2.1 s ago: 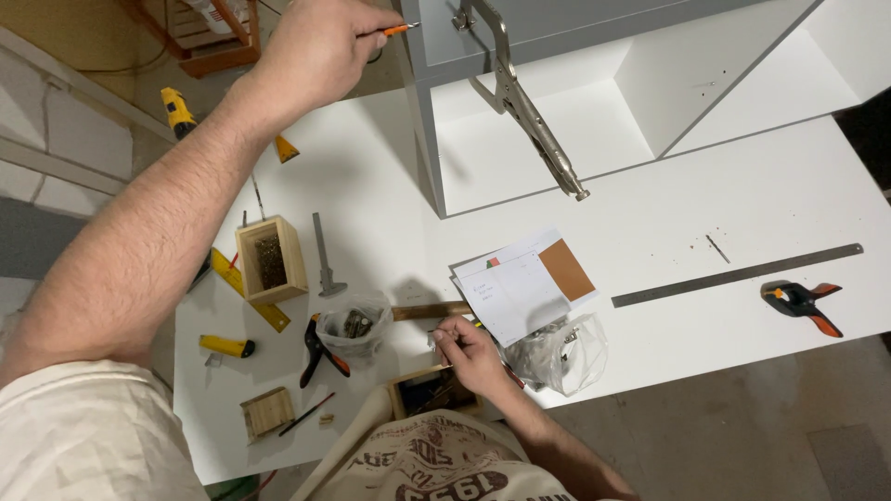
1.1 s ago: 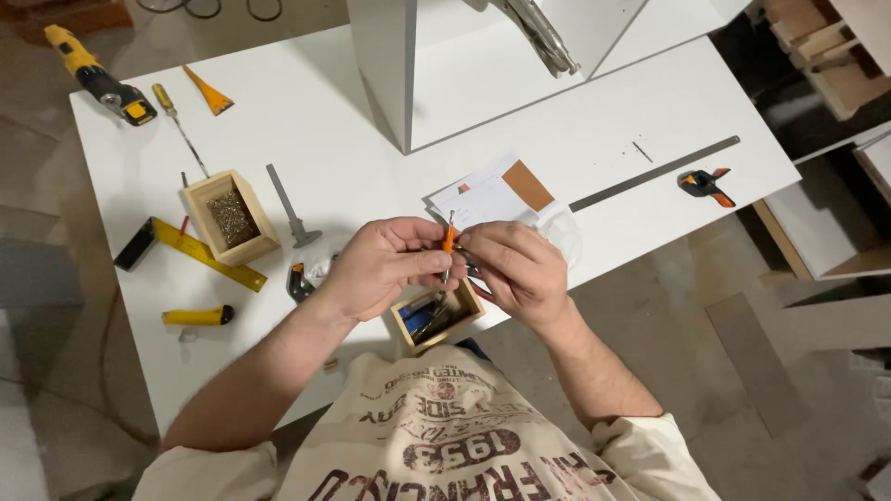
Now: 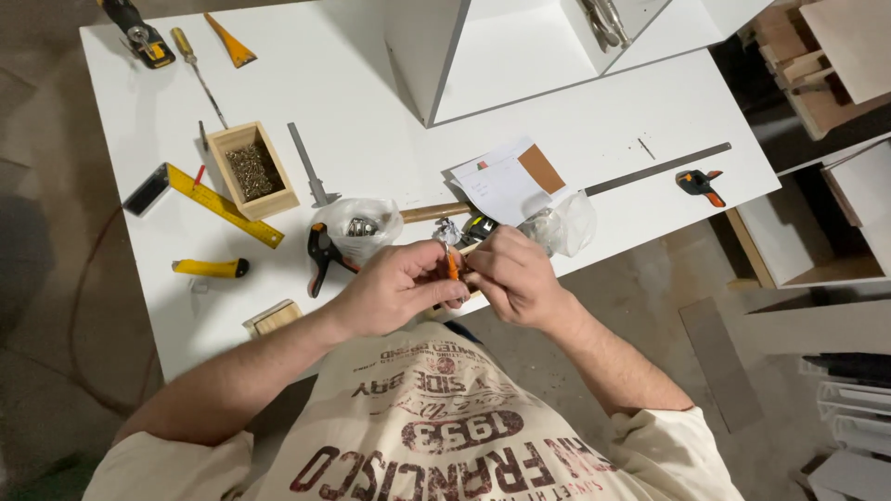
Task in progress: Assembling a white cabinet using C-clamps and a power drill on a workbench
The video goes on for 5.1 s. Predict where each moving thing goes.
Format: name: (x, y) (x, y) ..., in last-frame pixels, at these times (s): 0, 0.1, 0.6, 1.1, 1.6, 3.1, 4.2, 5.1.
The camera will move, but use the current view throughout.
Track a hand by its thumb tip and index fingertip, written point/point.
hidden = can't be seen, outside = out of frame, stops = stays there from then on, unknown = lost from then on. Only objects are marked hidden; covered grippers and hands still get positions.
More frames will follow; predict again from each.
yellow cordless drill: (136, 28) (136, 28) (136, 28) (136, 28) hidden outside (445, 394) (220, 343)
orange countersink drill bit: (452, 264) (452, 263) (450, 256) (427, 265) (395, 306) hidden hidden hidden
left hand: (460, 289)/(467, 273) (459, 289)/(464, 270) (456, 278)/(459, 262) (436, 279)/(442, 276) (390, 292)/(396, 294) (142, 377)/(156, 385) (466, 418)/(454, 404) (241, 331)/(247, 348)
right hand: (471, 276)/(465, 265) (469, 275)/(462, 267) (470, 265)/(464, 260) (483, 254)/(480, 249) (458, 278)/(461, 278) (125, 16)/(147, 11) (469, 406)/(464, 374) (366, 299)/(362, 293)

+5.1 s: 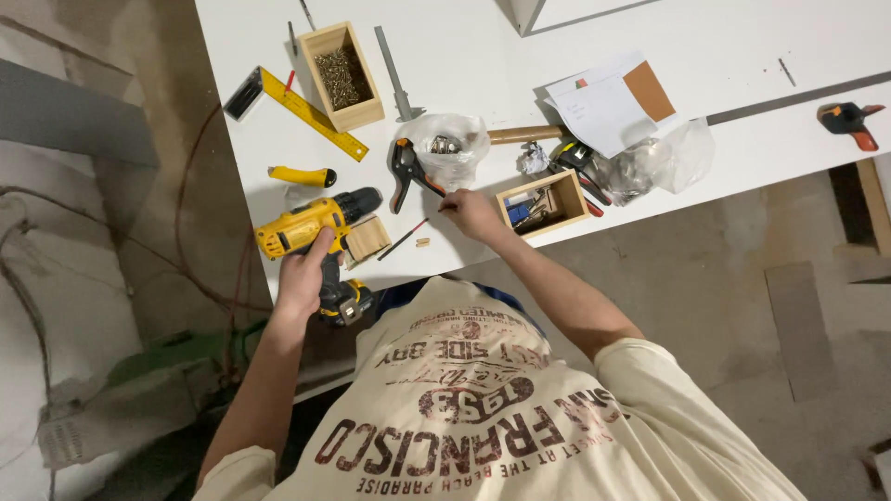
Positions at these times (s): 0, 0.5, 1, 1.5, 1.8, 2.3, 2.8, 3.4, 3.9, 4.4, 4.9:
yellow cordless drill: (317, 234) (371, 188) (728, 276) outside outside outside outside outside outside outside outside
orange countersink drill bit: hidden hidden (510, 208) (820, 297) outside outside hidden hidden hidden (820, 59) hidden
left hand: (334, 227)/(338, 245) (383, 213)/(372, 207) (513, 179)/(535, 171) (836, 263)/(866, 254) outside outside outside outside outside outside (890, 118)/(884, 108)
right hand: (443, 216)/(439, 210) (428, 222)/(424, 195) (584, 266)/(575, 263) (717, 351)/(712, 355) (793, 350)/(775, 350) outside outside outside outside (873, 118)/(880, 96) outside

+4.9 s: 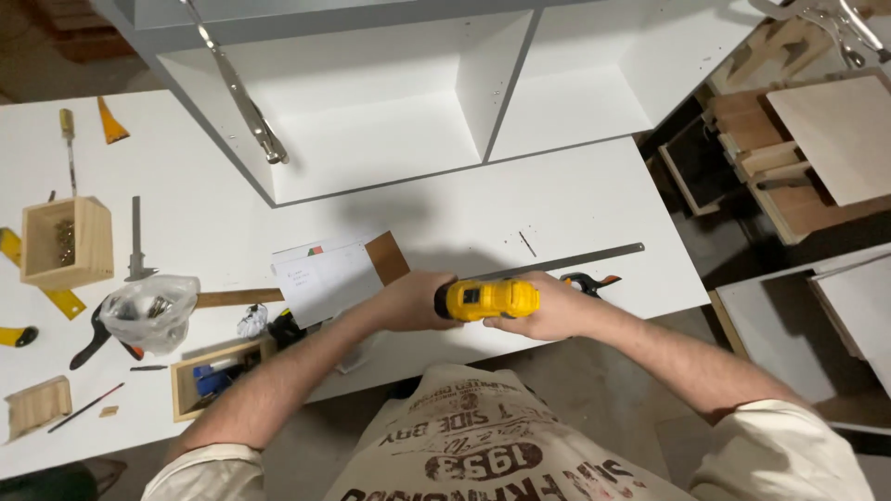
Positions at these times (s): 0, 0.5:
yellow cordless drill: (487, 299) (504, 277)
left hand: (454, 317)/(443, 308) (460, 274)/(457, 261)
right hand: (486, 315)/(490, 307) (488, 289)/(503, 302)

